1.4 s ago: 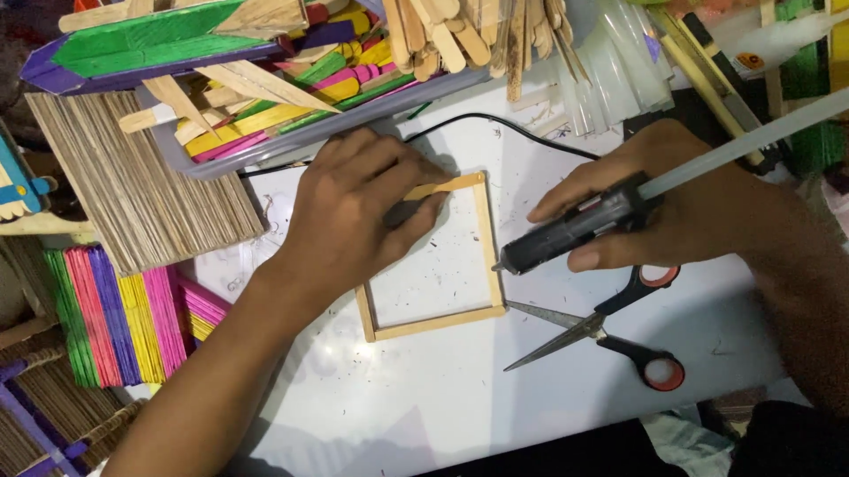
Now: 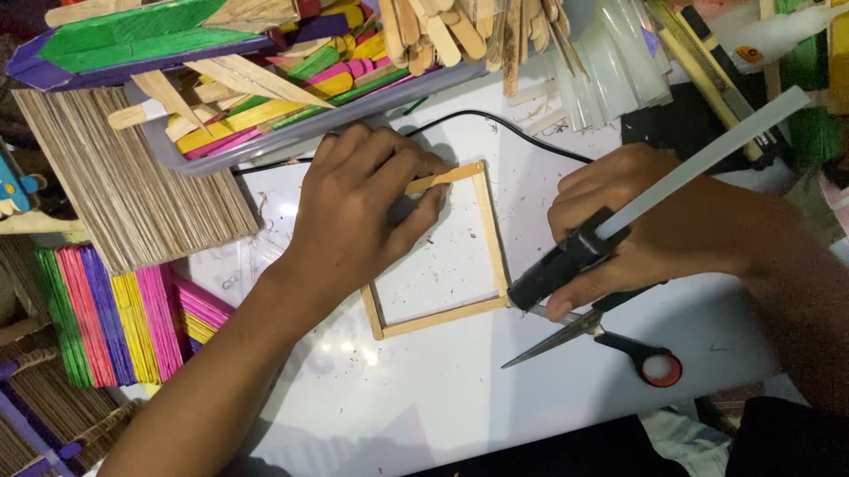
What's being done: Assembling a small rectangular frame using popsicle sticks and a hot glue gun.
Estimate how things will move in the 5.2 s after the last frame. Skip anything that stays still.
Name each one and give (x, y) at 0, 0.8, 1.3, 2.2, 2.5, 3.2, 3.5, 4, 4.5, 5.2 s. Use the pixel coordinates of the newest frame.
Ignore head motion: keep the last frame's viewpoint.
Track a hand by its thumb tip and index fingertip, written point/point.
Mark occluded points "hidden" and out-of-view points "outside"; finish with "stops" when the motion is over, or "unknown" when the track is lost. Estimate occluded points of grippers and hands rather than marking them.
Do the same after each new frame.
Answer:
right hand: (553, 317)/(579, 259) (552, 319)/(584, 255) (547, 314)/(585, 251) (545, 316)/(590, 253) (543, 315)/(590, 250) (544, 315)/(591, 250) (543, 315)/(594, 249) (548, 318)/(576, 255) stops

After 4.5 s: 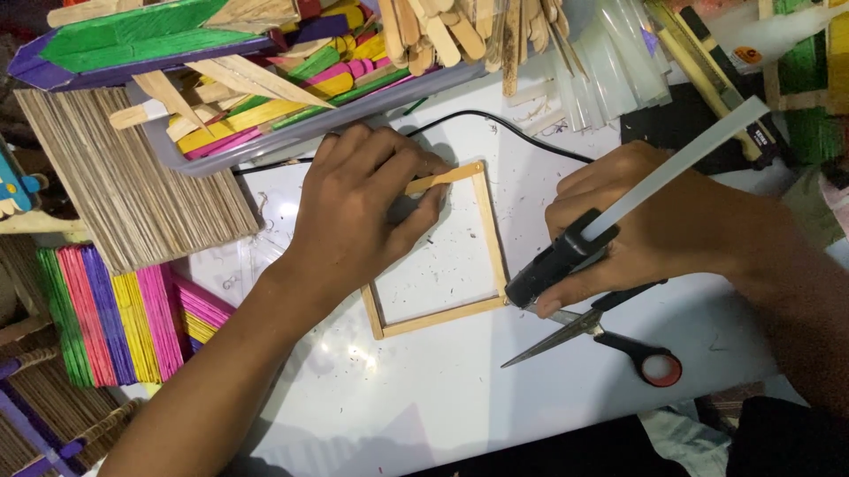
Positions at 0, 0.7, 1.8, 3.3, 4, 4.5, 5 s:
black hot glue gun: (560, 261) (570, 247) (662, 255) (553, 221) (578, 239) stops
square popsicle stick frame: (431, 250) (432, 251) (433, 252) (414, 386) (428, 328) (431, 325) (428, 310)
left hand: (440, 182)/(432, 171) (441, 184)/(431, 171) (441, 183)/(425, 174) (425, 305)/(435, 267) (401, 231)/(415, 194) (403, 237)/(413, 207) (396, 229)/(412, 201)
right hand: (546, 317)/(579, 253) (555, 306)/(579, 253) (699, 309)/(611, 271) (603, 218)/(547, 184) (580, 59)/(591, 54) (468, 32)/outside outside

